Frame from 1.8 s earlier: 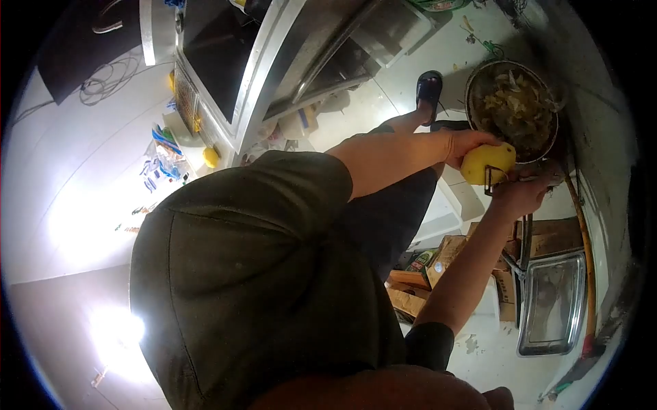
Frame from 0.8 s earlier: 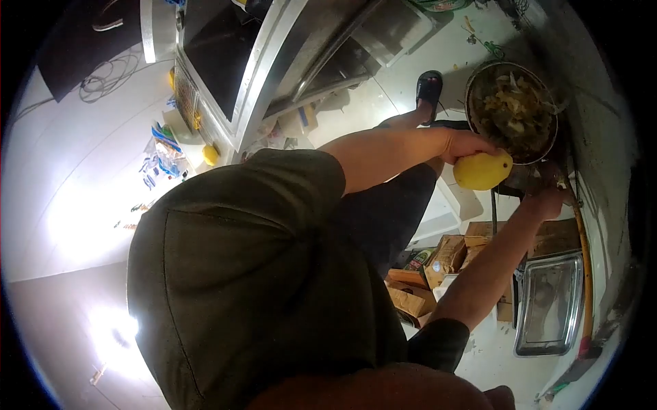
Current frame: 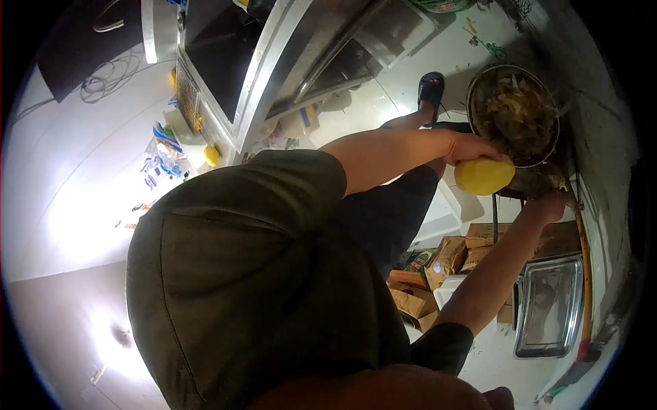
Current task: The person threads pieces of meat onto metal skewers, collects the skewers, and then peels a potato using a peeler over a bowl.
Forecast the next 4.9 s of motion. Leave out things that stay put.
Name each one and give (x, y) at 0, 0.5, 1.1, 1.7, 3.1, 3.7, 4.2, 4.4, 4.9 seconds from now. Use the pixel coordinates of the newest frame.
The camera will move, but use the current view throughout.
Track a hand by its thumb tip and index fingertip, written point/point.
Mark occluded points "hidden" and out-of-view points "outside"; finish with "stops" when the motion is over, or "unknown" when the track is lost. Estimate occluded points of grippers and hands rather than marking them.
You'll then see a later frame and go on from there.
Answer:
yellow potato: (485, 174) (490, 161) (488, 160) (490, 164) (488, 164) (487, 172) stops
metal vegetable peeler: (542, 184) (515, 190) (523, 183) (506, 185) (508, 184) (520, 182) (531, 184) (517, 191) (537, 190)
left hand: (500, 159)/(502, 165) (501, 141)/(505, 155) (500, 137)/(505, 155) (503, 140)/(510, 159) (500, 143)/(505, 159) (499, 152)/(502, 170) stops
right hand: (551, 172)/(562, 184) (553, 200)/(541, 191) (560, 190)/(546, 175) (549, 181)/(536, 177) (546, 183)/(546, 179) (546, 179)/(549, 184) (556, 188)/(553, 186) (559, 208)/(546, 191) (551, 184)/(547, 183)

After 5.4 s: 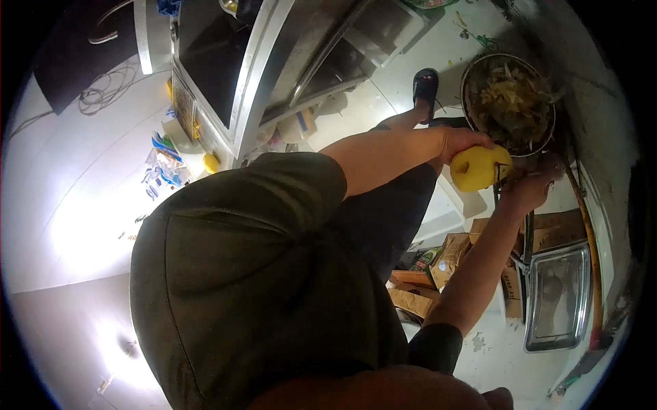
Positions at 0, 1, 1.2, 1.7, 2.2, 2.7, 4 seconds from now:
yellow potato: (480, 167) (480, 158) (483, 149) (480, 161) (487, 158) (481, 161) (481, 160)
metal vegetable peeler: (507, 177) (524, 177) (503, 178) (509, 171) (505, 181) (528, 173) (490, 176)
left hand: (492, 148)/(496, 167) (492, 134)/(498, 153) (494, 125)/(502, 143) (492, 138)/(498, 159) (495, 137)/(501, 153) (493, 140)/(499, 156) (494, 134)/(496, 148)
right hand: (552, 173)/(546, 166) (540, 154)/(546, 166) (535, 163)/(523, 167) (545, 158)/(539, 160) (550, 188)/(535, 174) (550, 169)/(550, 164) (519, 160)/(540, 158)

